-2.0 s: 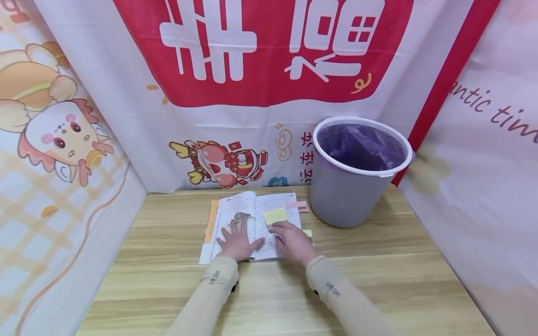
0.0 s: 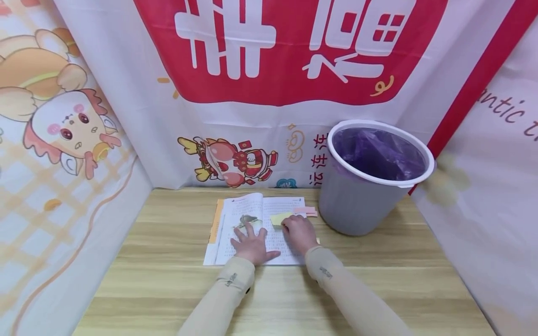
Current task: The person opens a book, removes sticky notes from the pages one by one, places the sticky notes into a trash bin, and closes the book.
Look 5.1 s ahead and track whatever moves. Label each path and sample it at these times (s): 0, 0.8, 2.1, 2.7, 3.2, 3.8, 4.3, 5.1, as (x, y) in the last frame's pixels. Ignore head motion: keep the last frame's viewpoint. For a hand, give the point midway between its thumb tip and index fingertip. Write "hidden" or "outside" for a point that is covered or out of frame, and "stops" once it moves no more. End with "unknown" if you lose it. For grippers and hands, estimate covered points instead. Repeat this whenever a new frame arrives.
yellow square sticky note: (281, 219) (284, 212) (361, 140) (385, 148) hidden hidden hidden hidden
right hand: (278, 225) (285, 213) (367, 146) (390, 154) (386, 157) (376, 153) (328, 213) (318, 243)

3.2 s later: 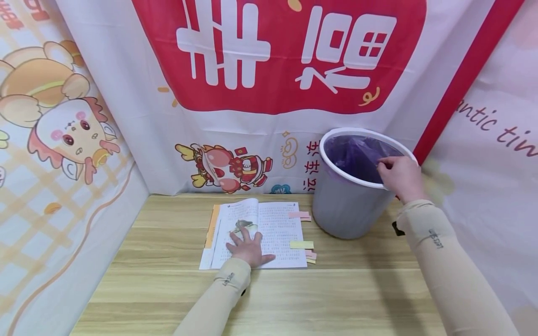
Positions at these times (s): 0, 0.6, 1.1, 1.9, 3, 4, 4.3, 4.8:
narrow yellow sticky strip: (302, 245) (302, 245) (302, 245) (302, 245) (301, 242) (310, 215) (321, 196) (367, 157)
right hand: (374, 162) (363, 157) (320, 214) (312, 245) (306, 243) (314, 221) (328, 204) (373, 167)

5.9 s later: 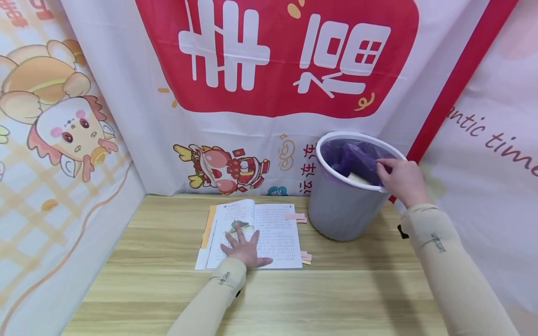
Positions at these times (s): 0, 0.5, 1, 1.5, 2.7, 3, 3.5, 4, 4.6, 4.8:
paperback book with illustrated cover: (253, 234) (253, 234) (254, 234) (254, 234) (252, 253) (252, 253) (253, 253) (253, 254) (253, 254) hidden
narrow pink sticky strip: (294, 216) (294, 216) (294, 216) (294, 216) (294, 232) (294, 233) (294, 232) (294, 228) (302, 210) (310, 201)
right hand: (373, 163) (366, 162) (329, 194) (311, 230) (296, 233) (296, 233) (295, 232) (295, 230) (305, 213) (312, 205)

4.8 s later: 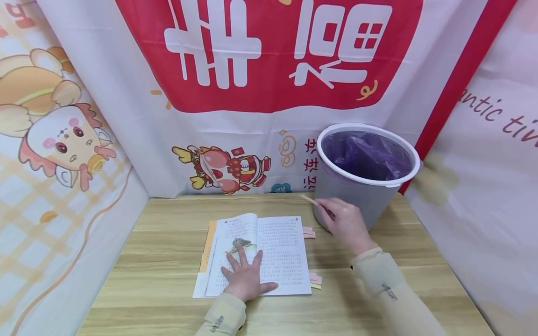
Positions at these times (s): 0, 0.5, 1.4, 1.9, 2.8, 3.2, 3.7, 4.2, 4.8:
narrow pink sticky strip: (311, 201) (334, 179) (365, 152) (364, 161) hidden hidden hidden hidden hidden
right hand: (313, 204) (338, 183) (369, 158) (370, 159) (373, 159) (371, 169) (364, 197) (345, 232) (324, 262)

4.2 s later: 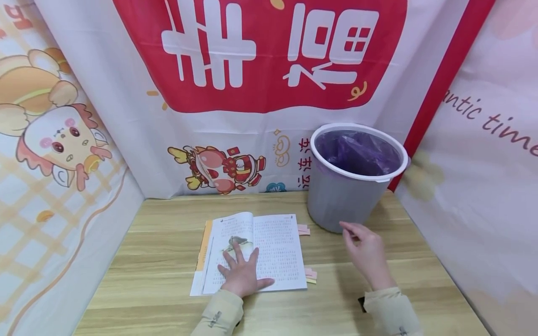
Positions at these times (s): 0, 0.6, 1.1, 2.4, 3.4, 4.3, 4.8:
right hand: (338, 227) (319, 256) (305, 269) (294, 258) (238, 275) (237, 280) (249, 272)

